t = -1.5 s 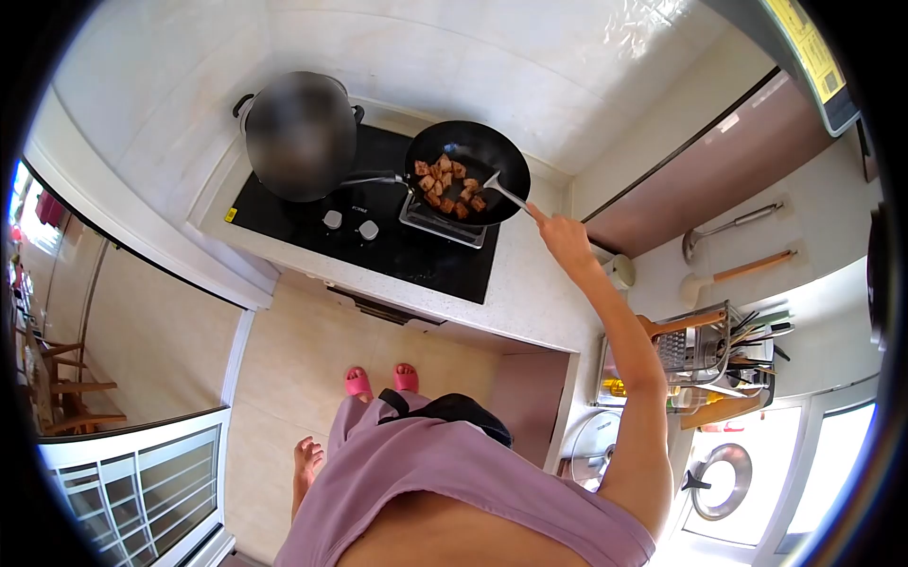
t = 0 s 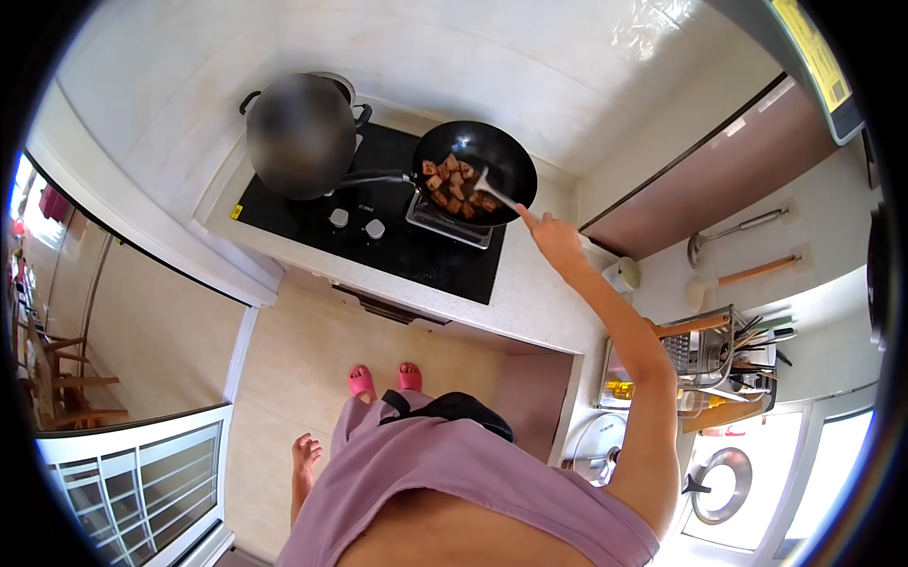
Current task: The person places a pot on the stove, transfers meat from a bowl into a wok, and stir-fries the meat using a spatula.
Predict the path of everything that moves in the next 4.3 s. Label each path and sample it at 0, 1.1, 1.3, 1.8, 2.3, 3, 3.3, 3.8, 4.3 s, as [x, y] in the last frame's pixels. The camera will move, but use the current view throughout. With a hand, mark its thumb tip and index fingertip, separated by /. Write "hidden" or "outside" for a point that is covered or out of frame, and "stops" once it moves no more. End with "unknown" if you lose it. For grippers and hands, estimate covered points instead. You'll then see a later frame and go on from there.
metal spatula: [498, 196] [494, 185] [497, 184] [498, 180] [503, 179] [494, 180] [487, 176] [495, 175] [489, 170]
right hand: [543, 229]/[519, 201] [538, 222]/[519, 193] [533, 216]/[518, 192] [536, 214]/[521, 189] [542, 216]/[527, 189] [537, 207]/[517, 184] [531, 201]/[511, 179] [535, 199]/[520, 181] [527, 188]/[508, 170]

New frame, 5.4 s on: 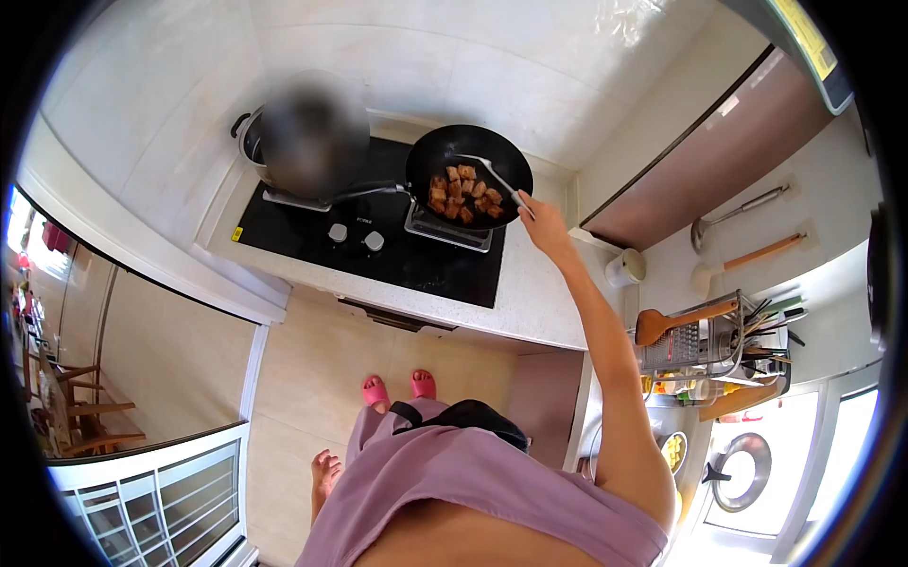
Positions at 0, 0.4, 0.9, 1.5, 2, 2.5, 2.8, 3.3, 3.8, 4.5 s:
metal spatula: [497, 176] [489, 170] [482, 173] [474, 162] [471, 170] [476, 171] [465, 168] [467, 179] [484, 161] [500, 186]
right hand: [520, 208]/[520, 190] [512, 196]/[513, 183] [506, 192]/[504, 183] [502, 180]/[497, 180] [495, 189]/[492, 181] [504, 187]/[497, 187] [498, 190]/[495, 186] [495, 195]/[490, 188] [518, 185]/[518, 173] [532, 214]/[525, 198]

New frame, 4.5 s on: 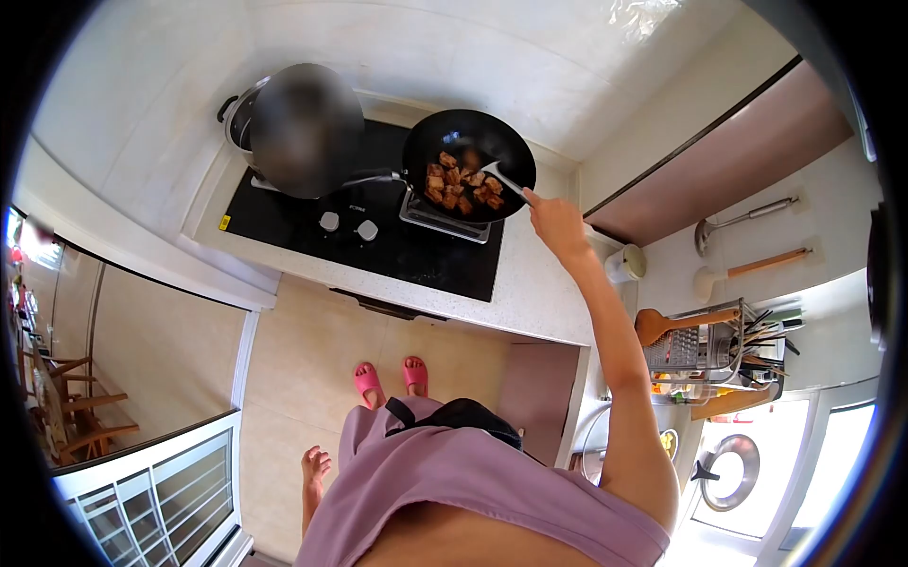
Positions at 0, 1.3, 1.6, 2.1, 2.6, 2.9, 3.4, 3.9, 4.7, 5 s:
metal spatula: [504, 179] [474, 173] [468, 174] [471, 174] [466, 172] [465, 170] [462, 186] [480, 159] [507, 180] [505, 179]
right hand: [536, 209]/[530, 191] [518, 200]/[510, 199] [520, 207]/[511, 202] [522, 203]/[517, 195] [510, 197]/[506, 189] [506, 199]/[501, 187] [505, 208]/[503, 197] [518, 191]/[514, 174] [542, 208]/[537, 199] [539, 207]/[533, 199]

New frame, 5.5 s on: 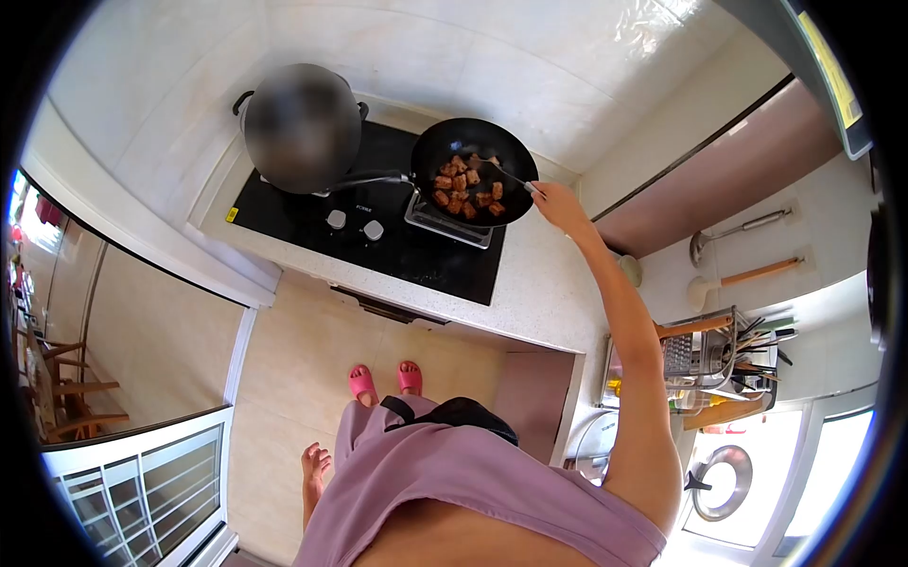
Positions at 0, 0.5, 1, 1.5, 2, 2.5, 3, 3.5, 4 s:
metal spatula: [506, 173] [496, 167] [498, 174] [502, 173] [504, 191] [499, 188] [492, 199] [505, 198] [511, 173]
right hand: [535, 192]/[533, 188] [525, 180]/[523, 178] [536, 180]/[534, 185] [545, 187]/[537, 191] [551, 212]/[543, 208] [540, 205]/[536, 203] [529, 217]/[526, 210] [537, 225]/[528, 205] [540, 208]/[538, 201]

